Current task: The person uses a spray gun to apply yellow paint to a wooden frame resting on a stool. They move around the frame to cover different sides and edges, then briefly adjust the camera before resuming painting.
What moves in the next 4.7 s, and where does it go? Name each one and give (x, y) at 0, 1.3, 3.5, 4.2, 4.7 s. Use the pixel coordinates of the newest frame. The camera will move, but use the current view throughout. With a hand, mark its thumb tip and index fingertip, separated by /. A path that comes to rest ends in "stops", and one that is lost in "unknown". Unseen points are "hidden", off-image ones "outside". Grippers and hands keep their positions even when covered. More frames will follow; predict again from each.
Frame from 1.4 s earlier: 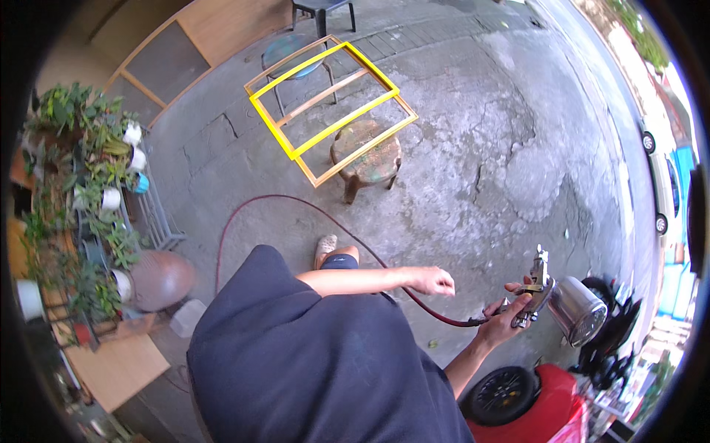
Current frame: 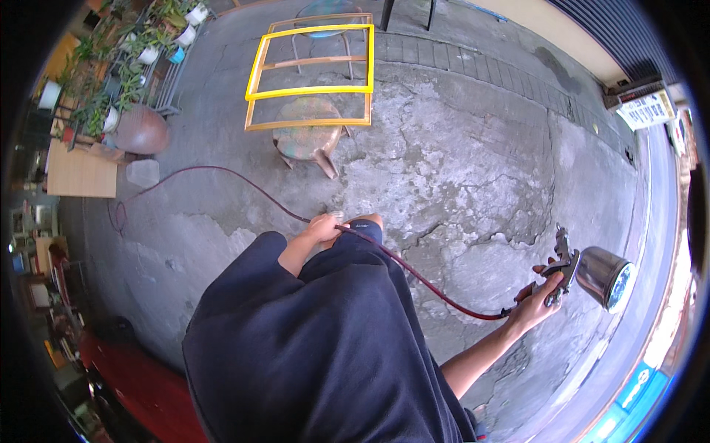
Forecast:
metal spray gun with paint cup: (584, 272) (533, 46) (408, 25) (405, 59) (407, 88)
red air hose: (305, 219) (374, 208) (441, 130) (440, 166) (439, 173)
left hand: (348, 228)/(334, 230) (411, 198)/(403, 208) (440, 133)/(441, 137) (437, 169)/(442, 175) (435, 177)/(440, 184)
right hand: (559, 271)/(554, 259) (528, 61)/(520, 66) (412, 34)/(416, 42) (414, 75)/(417, 78) (418, 99)/(417, 99)

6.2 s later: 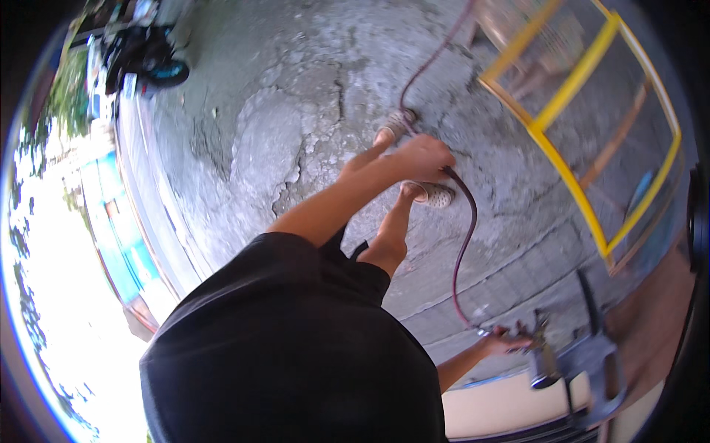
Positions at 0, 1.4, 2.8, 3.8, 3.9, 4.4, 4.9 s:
metal spray gun with paint cup: (538, 350) (547, 324) (545, 344) (517, 199) (537, 220) (582, 285) (574, 322)
red air hose: (464, 188) (380, 99) (361, 124) (365, 94) (377, 102) (459, 160) (483, 181)
left hand: (442, 178)/(437, 168) (436, 132)/(434, 129) (405, 174)/(390, 167) (359, 83)/(339, 78) (371, 91)/(348, 85) (452, 150)/(431, 141) (477, 179)/(459, 170)
right hand: (532, 341)/(527, 327) (583, 287)/(573, 273) (535, 328)/(525, 316) (479, 187)/(482, 194) (509, 208)/(502, 214) (573, 273)/(562, 269) (581, 308)/(570, 298)

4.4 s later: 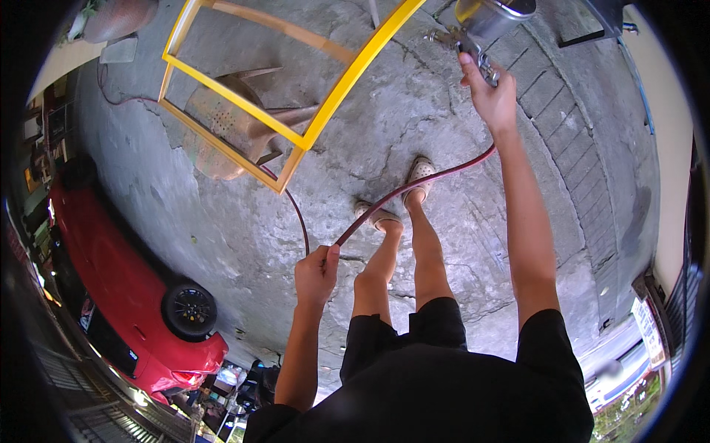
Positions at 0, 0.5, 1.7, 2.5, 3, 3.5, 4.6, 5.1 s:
metal spray gun with paint cup: (477, 28) (541, 19) (365, 168) (486, 27) (483, 44) (389, 151) outside (414, 89)
red air hose: (348, 231) (362, 212) (303, 274) (350, 211) (337, 226) (294, 274) (365, 222) (330, 274)
left hand: (335, 246)/(330, 262) (355, 228)/(349, 244) (294, 284)/(287, 293) (349, 225)/(341, 233) (338, 240)/(329, 248) (287, 286)/(283, 293) (368, 235)/(358, 244) (331, 281)/(325, 290)
right hand: (459, 54)/(465, 65) (516, 13)/(511, 33) (361, 207)/(372, 197) (475, 30)/(476, 46) (472, 51)/(467, 63) (371, 188)/(380, 183) (515, 5)/(513, 21) (407, 144)/(413, 146)

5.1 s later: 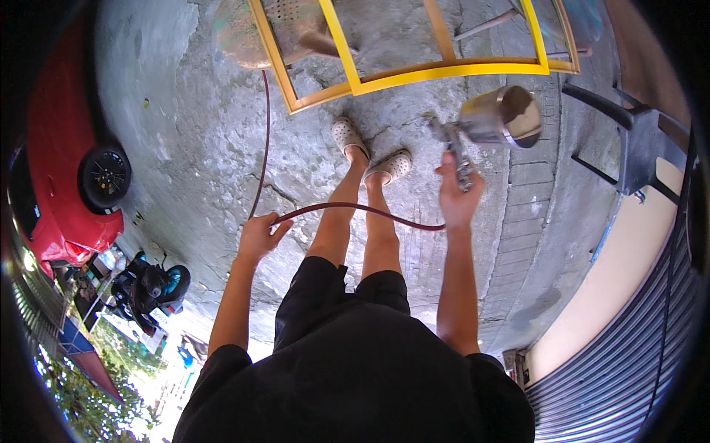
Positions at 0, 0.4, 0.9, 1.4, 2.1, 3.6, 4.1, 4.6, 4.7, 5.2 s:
metal spray gun with paint cup: (479, 124) (417, 170) hidden hidden hidden hidden hidden hidden hidden hidden
red air hose: (291, 215) (282, 229) (266, 204) (182, 172) (66, 99) hidden hidden hidden hidden hidden
left hand: (290, 222)/(276, 227) (273, 230)/(267, 236) (252, 211)/(254, 215) (174, 187)/(171, 182) (60, 79)/(80, 58) unknown
right hand: (444, 156)/(443, 159) (377, 212)/(377, 201) (292, 160)/(327, 155) (59, 100)/(81, 85) unknown

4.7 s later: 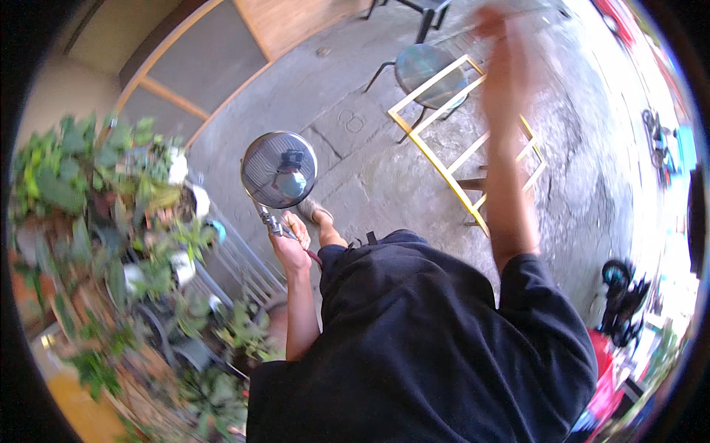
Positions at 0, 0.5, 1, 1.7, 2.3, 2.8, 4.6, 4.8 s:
metal spray gun with paint cup: (277, 186) (256, 18) outside (480, 110) (577, 335) (627, 267) (464, 132) (458, 121)
red air hose: (315, 257) (426, 186) (329, 19) (338, 120) (410, 236) (443, 254) (531, 259) (532, 256)
left hand: (269, 216)/(290, 233) (255, 56)/(267, 72) outside (330, 109)/(327, 106) (394, 214)/(392, 209) (427, 245)/(422, 238) (522, 261)/(522, 277) (526, 260)/(526, 276)
right hand: (474, 38)/(479, 16) (245, 58)/(275, 25) outside (444, 98)/(466, 93) (562, 313)/(559, 312) (611, 266)/(609, 261) (471, 143)/(468, 138) (456, 127)/(454, 127)

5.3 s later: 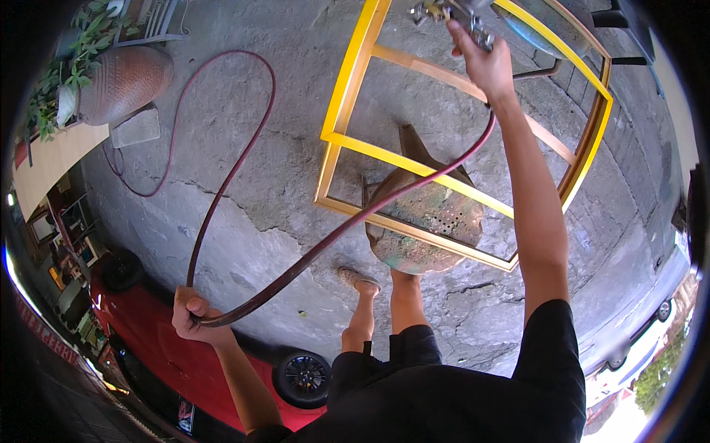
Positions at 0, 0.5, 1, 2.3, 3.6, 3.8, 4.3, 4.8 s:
metal spray gun with paint cup: (457, 16) (434, 88) (406, 141) outside outside outside (433, 53) (458, 252)
red air hose: (244, 310) (246, 338) (244, 352) (238, 307) (257, 331) (257, 322) (238, 307) (226, 262)
left hand: (188, 296)/(200, 309) (187, 321)/(197, 321) (190, 326)/(198, 323) (193, 310)/(203, 321) (213, 325)/(211, 325) (211, 318)/(214, 325) (192, 290)/(202, 304) (219, 280)/(224, 279)
right hand: (449, 26)/(458, 41) (422, 132)/(431, 134) (402, 193)/(413, 182) outside outside/(448, 11) outside (421, 94)/(434, 98) (400, 301)/(414, 284)

